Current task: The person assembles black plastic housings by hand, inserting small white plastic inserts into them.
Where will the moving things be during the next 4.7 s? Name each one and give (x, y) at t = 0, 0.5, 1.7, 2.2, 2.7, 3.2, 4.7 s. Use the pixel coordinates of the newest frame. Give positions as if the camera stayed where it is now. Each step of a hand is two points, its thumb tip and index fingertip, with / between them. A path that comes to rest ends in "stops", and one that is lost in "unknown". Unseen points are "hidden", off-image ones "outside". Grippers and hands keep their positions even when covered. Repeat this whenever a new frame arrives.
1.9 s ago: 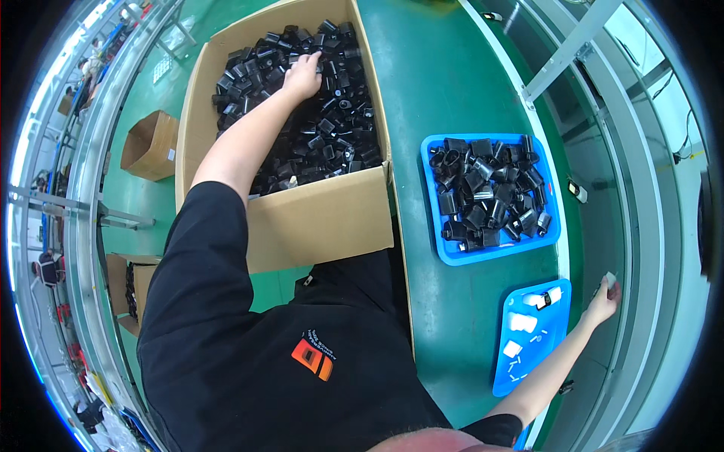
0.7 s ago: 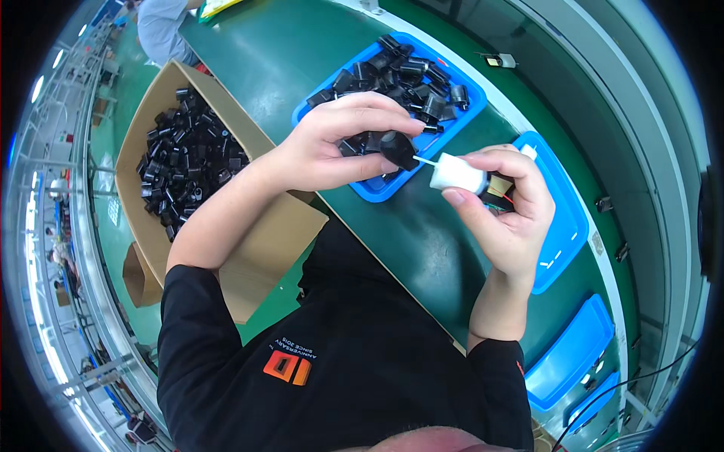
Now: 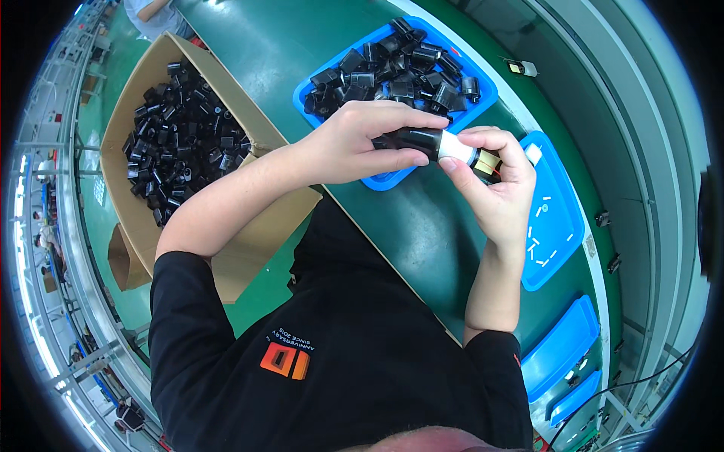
white insert with battery and stem: (464, 153) (462, 150) hidden hidden hidden (432, 126) hidden
black plastic housing: (416, 141) (441, 151) (459, 198) (459, 189) (460, 181) (451, 145) hidden
white insert with battery and stem: (523, 68) (523, 68) (523, 68) (523, 68) (523, 68) (523, 68) (581, 142)
left hand: (417, 165)/(443, 122) (422, 197)/(454, 128) (450, 226)/(480, 167) (452, 209)/(475, 158) (449, 212)/(472, 154) (435, 186)/(443, 88) (195, 121)/(190, 103)
right hand: (448, 161)/(463, 142) (465, 149)/(456, 123) (473, 164)/(457, 156) (465, 155)/(458, 156) (472, 151)/(461, 143) (440, 176)/(438, 103) (585, 131)/(591, 137)

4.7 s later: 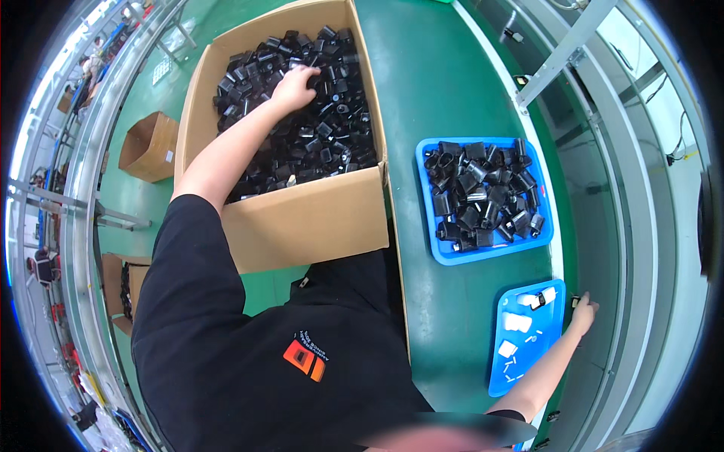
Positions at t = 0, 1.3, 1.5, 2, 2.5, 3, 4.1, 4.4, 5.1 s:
white insert with battery and stem: (580, 302) (596, 286) (591, 287) (593, 286) (585, 279) (554, 281) (535, 252) (531, 245) hidden
black plastic housing: hidden hidden hidden hidden (337, 66) (496, 217) (499, 230) (504, 229) (514, 273)
left hand: (311, 90)/(318, 73) (482, 199)/(500, 186) (487, 193)/(506, 171) (335, 79)/(335, 62) (343, 74)/(336, 61) (479, 228)/(515, 204) (492, 242)/(521, 221) (491, 239)/(525, 221) (508, 283)/(539, 258)
right hand: (588, 294)/(590, 301) (595, 293)/(603, 280) (593, 294)/(601, 283) (596, 297)/(603, 285) (575, 286)/(589, 278) (516, 278)/(540, 270) (510, 251)/(524, 245) (510, 245)/(525, 232) (524, 253)/(511, 241)

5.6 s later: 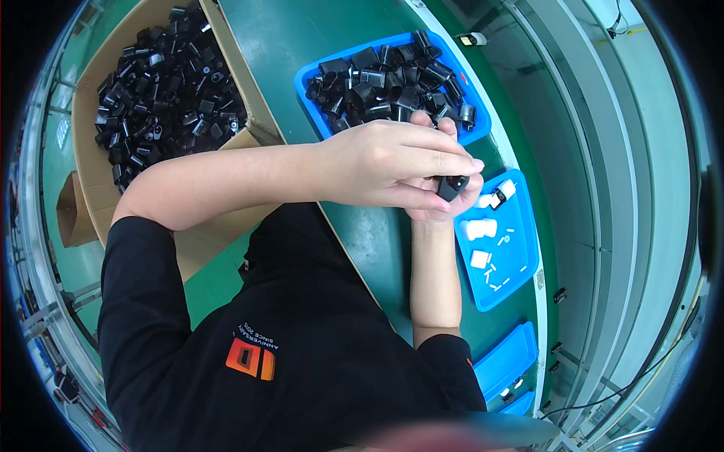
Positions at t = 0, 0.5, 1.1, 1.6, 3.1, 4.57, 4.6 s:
black plastic housing: (451, 186) (440, 144) (477, 132) hidden hidden hidden hidden
white insert with battery and stem: (502, 193) (502, 193) (502, 193) (502, 193) (553, 176) (519, 178) (514, 183)
black plastic housing: hidden hidden hidden hidden hidden (253, 35) (276, 44)
left hand: (438, 201)/(473, 161) (429, 186)/(440, 85) (423, 153)/(432, 74) (177, 50)/(172, 36) (413, 119)/(414, 90) (263, 45)/(245, 10) (289, 62)/(278, 18)
right hand: (479, 169)/(448, 125) (441, 169)/(437, 110) (466, 148)/(490, 117) (552, 209)/(562, 208) (539, 181)/(550, 158) (500, 189)/(521, 169) (490, 193)/(513, 173)

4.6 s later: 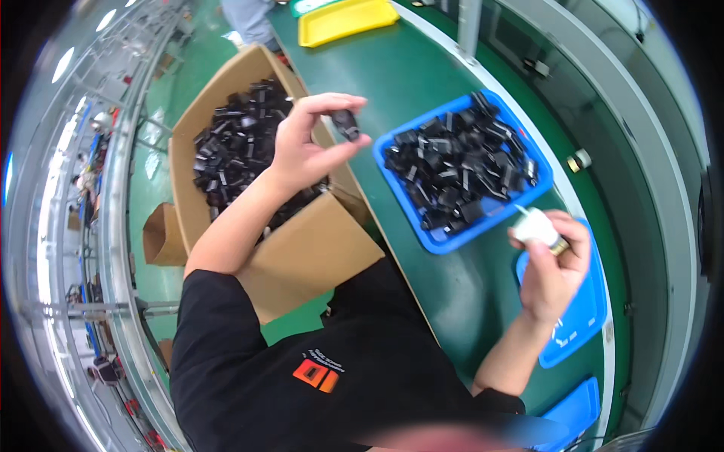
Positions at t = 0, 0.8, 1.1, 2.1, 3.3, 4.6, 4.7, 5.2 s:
white insert with battery and stem: (539, 232) (513, 214) (514, 209) hidden (518, 185) hidden hidden hidden
black plastic housing: (345, 123) (484, 202) (488, 204) (512, 253) (520, 210) hidden hidden hidden
white insert with battery and stem: (578, 160) (578, 160) (578, 160) (578, 160) (578, 160) (615, 222) (616, 217) (544, 228)
left hand: (358, 138)/(343, 102) (482, 219)/(512, 188) (489, 224)/(516, 185) (504, 272)/(531, 231) (505, 240)/(510, 169) (228, 181)/(227, 174) (225, 168)/(223, 157) (402, 203)/(441, 163)
right hand: (533, 244)/(554, 221) (507, 220)/(518, 207) (506, 217)/(517, 192) (533, 222)/(508, 214) (514, 228)/(520, 183) (606, 220)/(620, 222) (613, 219)/(623, 216) (550, 233)/(558, 195)

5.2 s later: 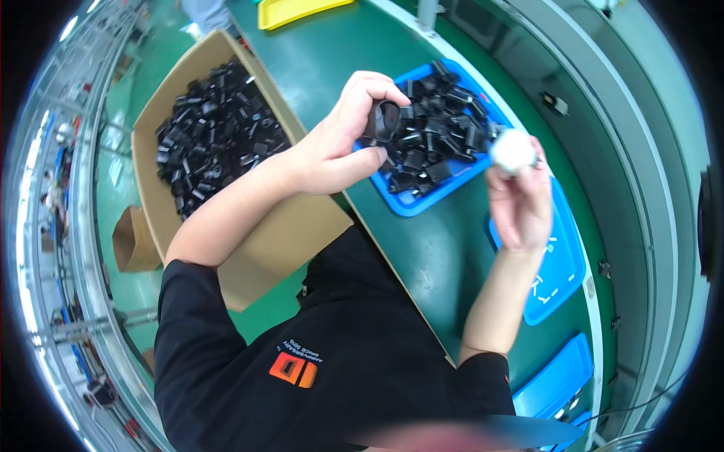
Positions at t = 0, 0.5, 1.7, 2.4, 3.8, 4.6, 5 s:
white insert with battery and stem: (514, 153) (479, 161) hidden hidden (418, 131) (436, 126) (446, 135)
black plastic housing: (385, 121) (433, 156) (456, 189) (461, 195) (446, 166) (471, 156) (476, 153)
left hand: (370, 153)/(405, 106) (427, 175)/(456, 138) (451, 207)/(472, 159) (457, 215)/(475, 164) (445, 203)/(444, 119) (435, 153)/(450, 112) (435, 143)/(436, 136)
right hand: (523, 173)/(525, 138) (464, 175)/(478, 153) (470, 173)/(446, 159) (475, 183)/(446, 169) (436, 188)/(447, 144) (477, 180)/(456, 124) (493, 172)/(462, 122)

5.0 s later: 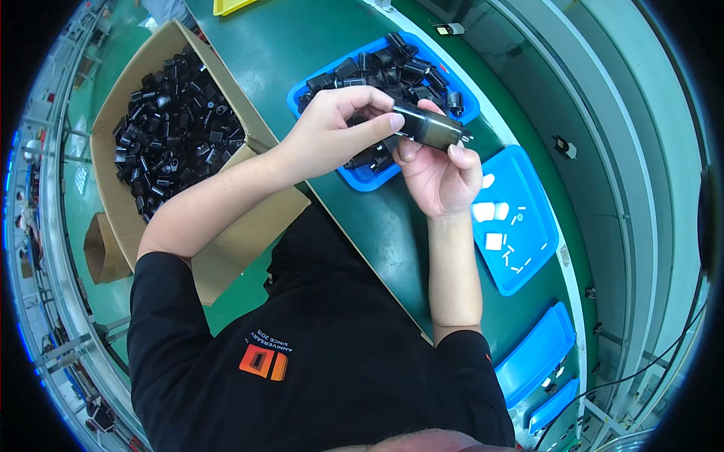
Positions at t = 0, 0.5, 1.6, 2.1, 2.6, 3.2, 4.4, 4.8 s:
white insert with battery and stem: (566, 147) (566, 147) (584, 168) (578, 163) (594, 171) (460, 139) (435, 142) (436, 141)
black plastic housing: hidden hidden hidden (178, 163) (324, 83) (390, 108) (397, 127) (398, 127)
left hand: (395, 124)/(396, 115) (390, 138)/(394, 123) (201, 209)/(201, 186) (187, 171)/(175, 159) (323, 109)/(317, 66) (397, 127)/(410, 95) (400, 149)/(414, 117) (400, 146)/(413, 115)
right hand: (460, 152)/(425, 100) (416, 155)/(436, 127) (579, 160)/(587, 167) (576, 162)/(579, 159) (588, 163)/(592, 154) (471, 143)/(474, 119) (423, 153)/(440, 136) (420, 152)/(439, 137)

